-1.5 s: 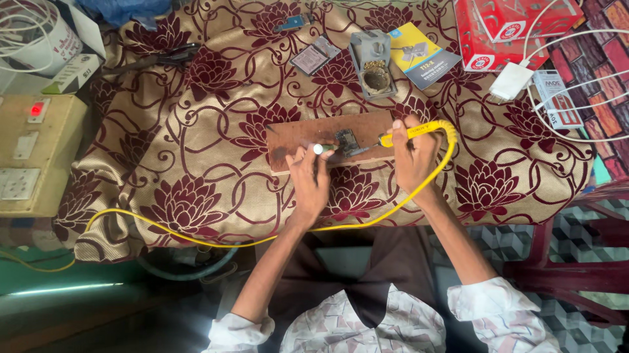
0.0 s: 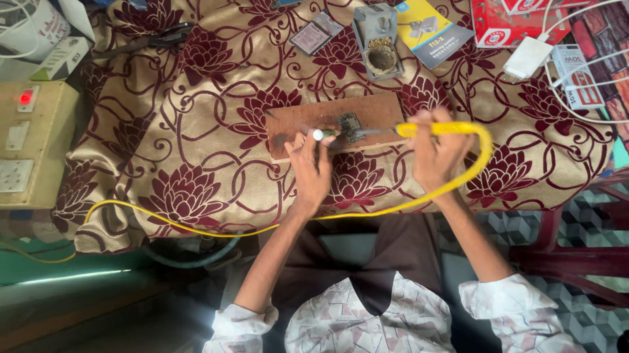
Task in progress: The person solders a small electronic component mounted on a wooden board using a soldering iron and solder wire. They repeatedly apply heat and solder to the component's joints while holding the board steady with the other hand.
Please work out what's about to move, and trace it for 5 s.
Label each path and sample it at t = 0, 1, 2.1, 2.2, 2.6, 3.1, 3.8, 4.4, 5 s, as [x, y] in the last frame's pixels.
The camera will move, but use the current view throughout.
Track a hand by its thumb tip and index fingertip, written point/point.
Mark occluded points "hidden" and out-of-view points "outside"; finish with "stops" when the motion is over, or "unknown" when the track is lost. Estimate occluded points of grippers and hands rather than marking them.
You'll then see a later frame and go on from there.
yellow soldering iron: [411, 130] [413, 143] [417, 129] [427, 132] [418, 140] [416, 143] [401, 131] [394, 118] [398, 117]
right hand: [424, 115]/[415, 128] [429, 129]/[416, 141] [433, 108]/[423, 127] [449, 116]/[431, 129] [438, 127]/[419, 138] [437, 128]/[420, 139] [406, 116]/[409, 133] [388, 105]/[402, 123] [383, 122]/[388, 121]

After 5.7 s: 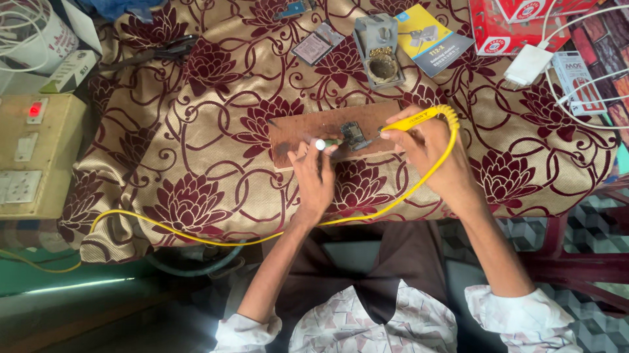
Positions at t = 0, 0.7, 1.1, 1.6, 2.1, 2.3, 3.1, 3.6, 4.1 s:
yellow soldering iron: [398, 126] [412, 136] [423, 143] [463, 128] [464, 113] [463, 115] [459, 120] stops
green screwdriver with white cap: [329, 143] [331, 143] [332, 143] [325, 142] [311, 141] [317, 138] [335, 135] [331, 128] [329, 129]
left hand: [327, 150]/[335, 142] [328, 150]/[337, 142] [329, 148]/[338, 140] [324, 149]/[332, 140] [310, 146]/[312, 140] [316, 145]/[317, 138] [336, 139]/[340, 129] [330, 139]/[335, 124] [329, 141]/[323, 122]
right hand: [386, 135]/[389, 128] [409, 129]/[419, 140] [434, 130]/[428, 148] [485, 121]/[466, 132] [479, 102]/[469, 114] [484, 101]/[467, 115] [479, 109]/[460, 120] stops

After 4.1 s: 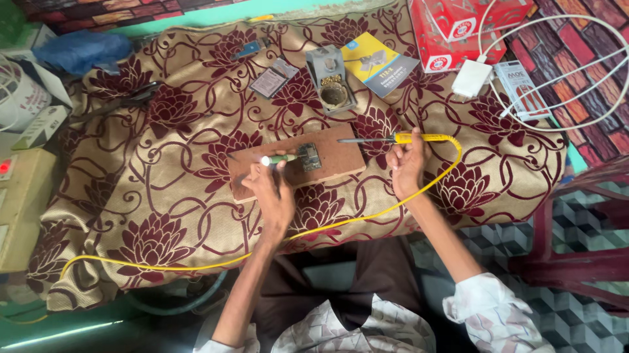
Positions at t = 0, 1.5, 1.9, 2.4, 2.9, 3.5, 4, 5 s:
yellow soldering iron: [403, 138] [364, 111] [395, 133] [377, 163] [369, 168] [366, 169] [373, 161] [371, 163]
left hand: [281, 170]/[273, 153] [276, 176]/[279, 165] [278, 180]/[280, 164] [278, 177]/[281, 160] stops
right hand: [419, 124]/[407, 139] [365, 112]/[362, 101] [407, 131]/[395, 127] [390, 155]/[381, 159] [381, 163]/[374, 164] [380, 163]/[372, 165] [387, 155]/[377, 157] [386, 157]/[376, 159]

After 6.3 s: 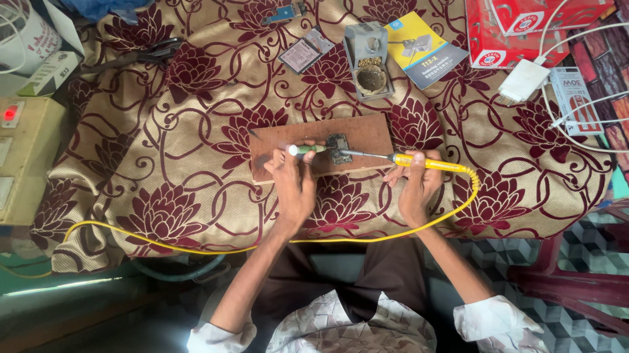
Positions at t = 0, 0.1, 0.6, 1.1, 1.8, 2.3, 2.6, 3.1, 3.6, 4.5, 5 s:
yellow soldering iron: [403, 160] [403, 160] [418, 158] [418, 161] [413, 168] [405, 155] [415, 161] [417, 165] [419, 163] stops
right hand: [420, 155]/[408, 157] [420, 155]/[408, 157] [438, 150]/[423, 156] [440, 152]/[426, 159] [429, 157]/[420, 164] [417, 144]/[414, 158] [437, 150]/[427, 158] [441, 153]/[429, 159] [442, 154]/[429, 160] [444, 154]/[430, 160] [447, 154]/[433, 160]

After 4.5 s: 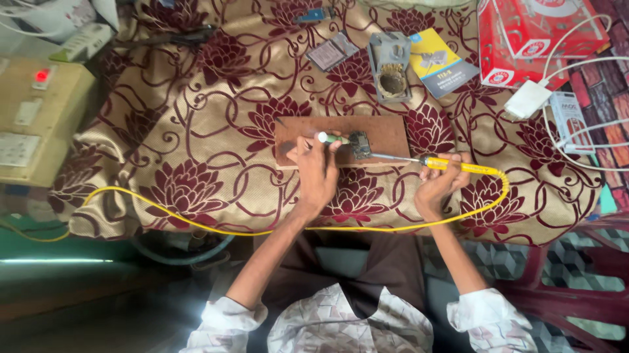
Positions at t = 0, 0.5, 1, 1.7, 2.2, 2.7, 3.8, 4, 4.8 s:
yellow soldering iron: [435, 163] [437, 164] [435, 163] [415, 158] [415, 150] [436, 170] [427, 157] [423, 148] [434, 175]
right hand: [458, 155]/[444, 160] [461, 155]/[447, 160] [457, 153]/[445, 159] [420, 146]/[423, 162] [415, 134]/[423, 156] [459, 159]/[449, 167] [442, 145]/[439, 161] [437, 138]/[439, 153] [458, 168]/[446, 171]

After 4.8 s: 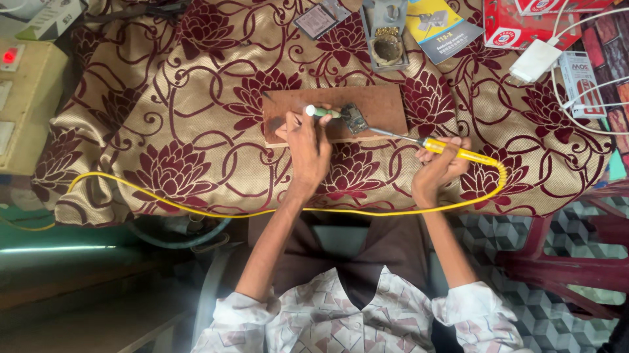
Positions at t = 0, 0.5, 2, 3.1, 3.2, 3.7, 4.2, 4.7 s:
green screwdriver with white cap: [322, 112] [320, 114] [310, 114] [305, 118] [306, 118] [304, 118] [310, 118] [310, 119]
left hand: [322, 123]/[327, 110] [320, 122]/[323, 112] [312, 118]/[310, 114] [307, 122]/[311, 114] [307, 122]/[310, 114] [309, 121]/[315, 115] stops
right hand: [458, 138]/[446, 142] [448, 135]/[436, 142] [444, 135]/[430, 138] [443, 132]/[429, 136] [444, 132]/[429, 136] [445, 136]/[431, 138] [452, 136]/[437, 136] [447, 134]/[431, 135]

